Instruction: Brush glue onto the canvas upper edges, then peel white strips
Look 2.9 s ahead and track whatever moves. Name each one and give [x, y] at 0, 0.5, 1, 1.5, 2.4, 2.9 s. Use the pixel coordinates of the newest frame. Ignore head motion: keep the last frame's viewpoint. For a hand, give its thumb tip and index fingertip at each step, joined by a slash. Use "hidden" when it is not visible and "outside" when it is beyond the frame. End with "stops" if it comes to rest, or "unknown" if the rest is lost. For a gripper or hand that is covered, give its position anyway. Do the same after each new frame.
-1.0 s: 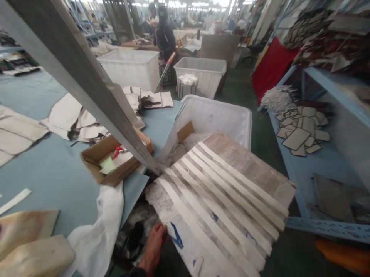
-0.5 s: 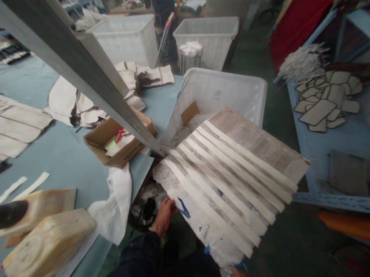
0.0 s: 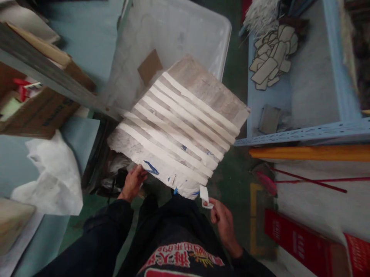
short white strip: [205, 197] [186, 194] [158, 203] [104, 248] outside outside
right hand: [215, 201]/[206, 201] [192, 210]/[186, 205] [167, 222]/[159, 220] [125, 261]/[113, 262] outside outside

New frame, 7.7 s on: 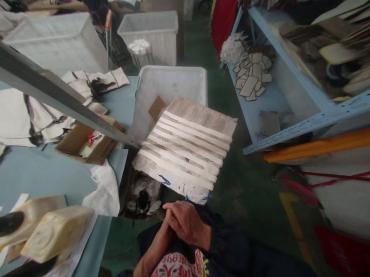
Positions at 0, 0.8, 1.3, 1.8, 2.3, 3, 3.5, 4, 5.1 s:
long white strip: [172, 168] [172, 168] [172, 168] [172, 168] [172, 168] [173, 167] [175, 167] [176, 166] [181, 172]
right hand: [168, 216]/[164, 211] [223, 187]/[218, 187] [219, 187]/[214, 182] [216, 188]/[210, 182] [214, 191]/[214, 190] [215, 186]/[216, 193] [212, 185]/[214, 194] [208, 191]/[210, 200] [215, 192]/[215, 199]

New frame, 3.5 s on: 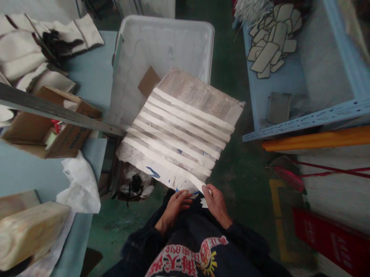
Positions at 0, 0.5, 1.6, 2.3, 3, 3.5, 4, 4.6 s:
long white strip: [162, 162] [163, 161] [170, 166] [173, 164] [172, 166] [173, 183] [165, 183] [163, 184]
left hand: [187, 192]/[188, 192] [187, 184]/[192, 186] [183, 177]/[186, 171] [182, 170]/[184, 171] [179, 178]/[181, 180] [172, 183]/[172, 185] [163, 179]/[162, 182] [160, 180]/[159, 184]
right hand: [203, 186]/[204, 194] [198, 193]/[198, 202] [205, 192]/[205, 199] [204, 190]/[203, 196] [205, 189]/[205, 194] [201, 194]/[201, 195] [194, 203]/[195, 199] [190, 206]/[193, 198]

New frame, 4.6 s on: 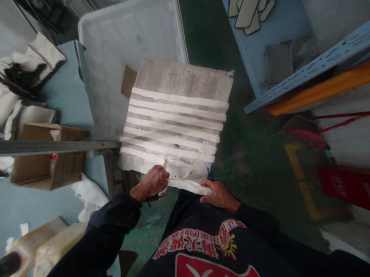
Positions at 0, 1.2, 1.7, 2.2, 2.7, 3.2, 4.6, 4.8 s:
long white strip: [169, 182] [161, 185] [158, 187] [158, 182] [151, 192] [136, 196] [109, 229] [118, 231]
left hand: [164, 181]/[163, 185] [154, 188]/[156, 189] [154, 190]/[156, 191] [154, 188]/[155, 189] [148, 195]/[148, 197] [128, 202]/[128, 205] [102, 253]/[100, 262] [114, 263]/[114, 266]
right hand: [198, 199]/[200, 189] [195, 195]/[189, 189] [178, 169]/[173, 168] [165, 163]/[163, 166] [164, 163]/[163, 163] [164, 164]/[163, 164] [147, 178]/[150, 182] [115, 219]/[118, 228]

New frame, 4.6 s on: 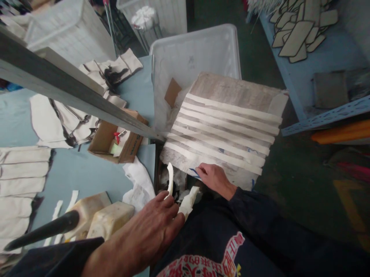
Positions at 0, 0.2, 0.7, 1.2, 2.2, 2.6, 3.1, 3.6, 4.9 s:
long white strip: [180, 203] [183, 208] outside outside outside outside outside outside outside
left hand: [177, 223]/[175, 232] [184, 239]/[182, 242] outside outside outside outside outside unknown
right hand: [199, 169]/[199, 175] [188, 194]/[183, 206] [208, 265]/outside outside outside outside outside outside outside

